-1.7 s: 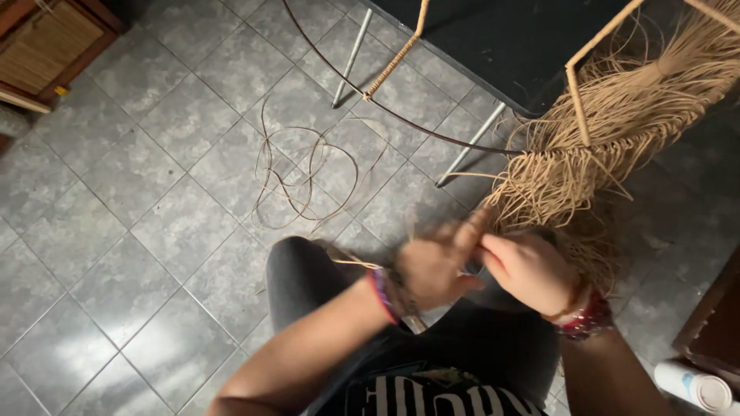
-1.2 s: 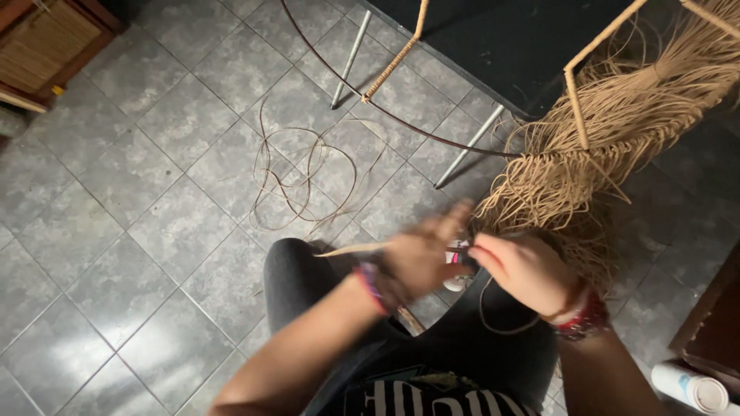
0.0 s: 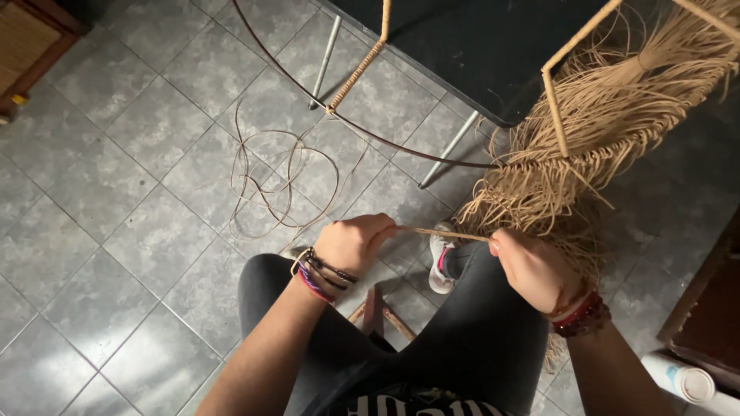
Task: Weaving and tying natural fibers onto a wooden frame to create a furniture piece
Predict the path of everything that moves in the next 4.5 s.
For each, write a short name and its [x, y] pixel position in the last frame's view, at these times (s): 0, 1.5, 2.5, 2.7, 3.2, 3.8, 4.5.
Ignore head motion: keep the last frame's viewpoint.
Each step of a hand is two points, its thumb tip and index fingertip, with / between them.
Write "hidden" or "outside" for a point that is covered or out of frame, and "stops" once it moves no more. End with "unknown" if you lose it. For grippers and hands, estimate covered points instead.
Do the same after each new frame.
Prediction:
tan fiber strand: [442, 233] [393, 153] [423, 166] [435, 172] [437, 186] [438, 200] [443, 191]
left hand: [396, 231]/[393, 230] [465, 178]/[473, 178] [464, 211]/[449, 210] [437, 222]/[432, 231] [444, 227]/[437, 231] [432, 257]/[420, 254] [462, 220]/[460, 207]
right hand: [495, 249]/[493, 246] [468, 208]/[468, 215] [467, 203]/[461, 202] [456, 201]/[457, 198] [452, 201]/[450, 200] [455, 206]/[452, 206] [453, 213]/[452, 206]

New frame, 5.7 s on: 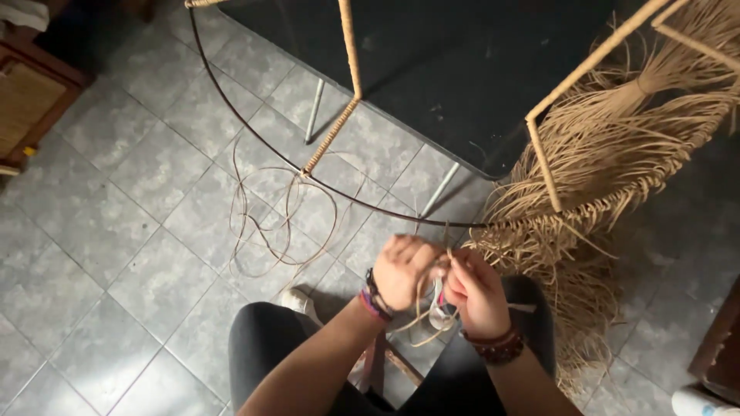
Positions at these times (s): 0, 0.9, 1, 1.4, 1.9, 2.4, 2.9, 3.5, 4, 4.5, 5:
tan fiber strand: [445, 260] [433, 236] [424, 243] [425, 261] [421, 263] [446, 253] hidden hidden hidden hidden hidden
tan fiber strand: [289, 210] [289, 210] [289, 210] [289, 210] [289, 210] [289, 210] [289, 210] [289, 210] [291, 240] [347, 251] [372, 241]
left hand: [448, 272]/[441, 252] [438, 166]/[429, 176] [437, 183]/[431, 187] [411, 262]/[431, 251] [410, 269]/[421, 254] [457, 276]/[462, 265] [297, 252]/[298, 241] [282, 249]/[287, 247] [252, 251]/[260, 245] [327, 323]/[325, 271] [380, 335]/[381, 340]
right hand: [456, 261]/[447, 261] [457, 273]/[448, 277] [458, 268]/[448, 272] [425, 289]/[424, 285] [443, 227]/[445, 223] [476, 229]/[476, 220] [285, 247]/[280, 243] [268, 231]/[270, 229] [270, 263]/[283, 277] [332, 302]/[329, 309] [347, 269]/[331, 280]

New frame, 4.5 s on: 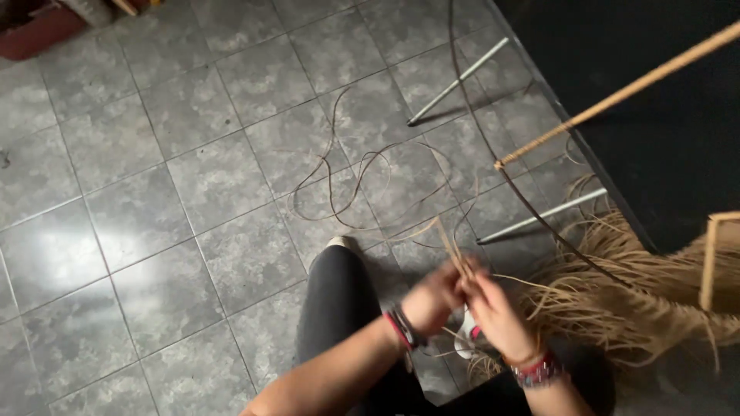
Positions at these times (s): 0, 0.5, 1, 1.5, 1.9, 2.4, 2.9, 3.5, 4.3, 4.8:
tan fiber strand: [451, 245] [479, 248] [505, 273] [502, 279] [514, 305] [533, 289] [514, 279] [505, 290] [537, 287] [545, 290]
left hand: [462, 306]/[470, 258] [489, 339]/[481, 343] [491, 294]/[492, 306] [502, 294]/[510, 303] [508, 258]/[527, 257] [517, 319]/[527, 291] [587, 308]/[588, 331] [548, 264]/[547, 297] [488, 258]/[477, 239] [505, 272]/[505, 261]
right hand: [465, 289]/[454, 293] [507, 268]/[478, 269] [542, 302]/[497, 290] [541, 304]/[510, 302] [510, 318]/[499, 341] [543, 286]/[537, 320] [497, 329]/[491, 341] [557, 347]/[530, 351] [667, 379]/[659, 395] [673, 371]/[661, 373]

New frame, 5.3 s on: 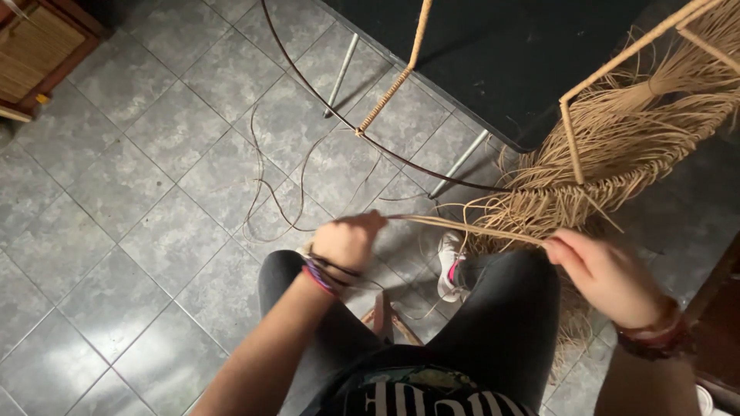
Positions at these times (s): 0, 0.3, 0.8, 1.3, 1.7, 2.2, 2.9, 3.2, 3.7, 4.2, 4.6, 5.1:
tan fiber strand: [462, 228] [466, 243] [467, 239] [455, 237] [442, 182] [450, 183] [471, 195] [465, 195] [457, 207] [455, 213] [455, 211] [457, 217]
left hand: [396, 232]/[388, 228] [475, 282]/[472, 218] [477, 266]/[467, 241] [443, 238]/[433, 248] [448, 209]/[460, 196] [448, 193]/[450, 175] [480, 184]/[472, 182] [476, 206]/[462, 195] [449, 250]/[454, 238] [459, 283]/[448, 289] [475, 236]/[475, 262] [441, 268]/[442, 259]
right hand: [543, 253]/[541, 257] [475, 261]/[472, 252] [478, 258]/[468, 246] [480, 248]/[476, 243] [482, 189]/[474, 185] [464, 173]/[467, 163] [486, 208]/[489, 204] [470, 221]/[468, 217] [465, 213]/[464, 209] [464, 216]/[456, 215] [467, 213]/[460, 212] [473, 209]/[464, 208]

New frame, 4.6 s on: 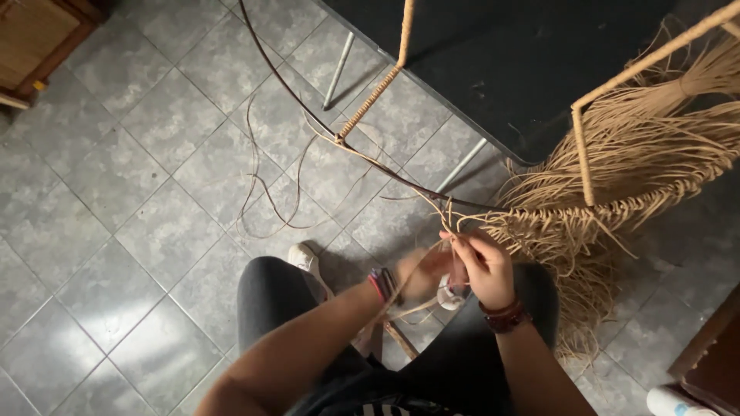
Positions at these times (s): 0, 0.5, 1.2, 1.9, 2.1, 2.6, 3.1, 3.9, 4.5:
tan fiber strand: [444, 233] [448, 238] [450, 227] [450, 224] [448, 225] [449, 214] [453, 205] [465, 189] [465, 189]
left hand: [466, 261]/[464, 289] [431, 288]/[433, 277] [458, 222]/[446, 222] [411, 125]/[425, 162] [406, 124]/[420, 158] [448, 247]/[435, 265] [429, 197]/[441, 188] [291, 221]/[296, 223] [276, 221]/[266, 220]
right hand: [456, 239]/[448, 236] [463, 235]/[453, 233] [463, 242]/[463, 229] [449, 254]/[449, 261] [447, 254]/[444, 277] [462, 247]/[464, 237] [459, 204]/[464, 198] [290, 233]/[274, 220] [309, 218]/[303, 212]

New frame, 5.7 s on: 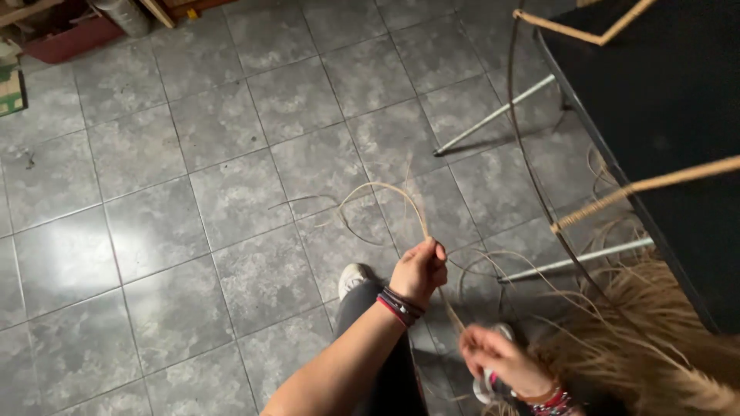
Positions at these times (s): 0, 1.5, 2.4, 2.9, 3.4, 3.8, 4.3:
tan fiber strand: [425, 231] [531, 319] [536, 332] [529, 360] [564, 340] [553, 331] [568, 359]
left hand: [435, 244]/[444, 261] [505, 402]/[496, 400] [555, 339]/[570, 332] [525, 378]/[517, 385] [575, 342]/[594, 335] [593, 363]/[612, 388] [540, 345]/[532, 353]
right hand: [465, 346]/[463, 346] [577, 331]/[542, 317] [561, 369]/[542, 383] [597, 339]/[566, 336] [576, 380]/[559, 393] [568, 389]/outside [634, 414]/outside

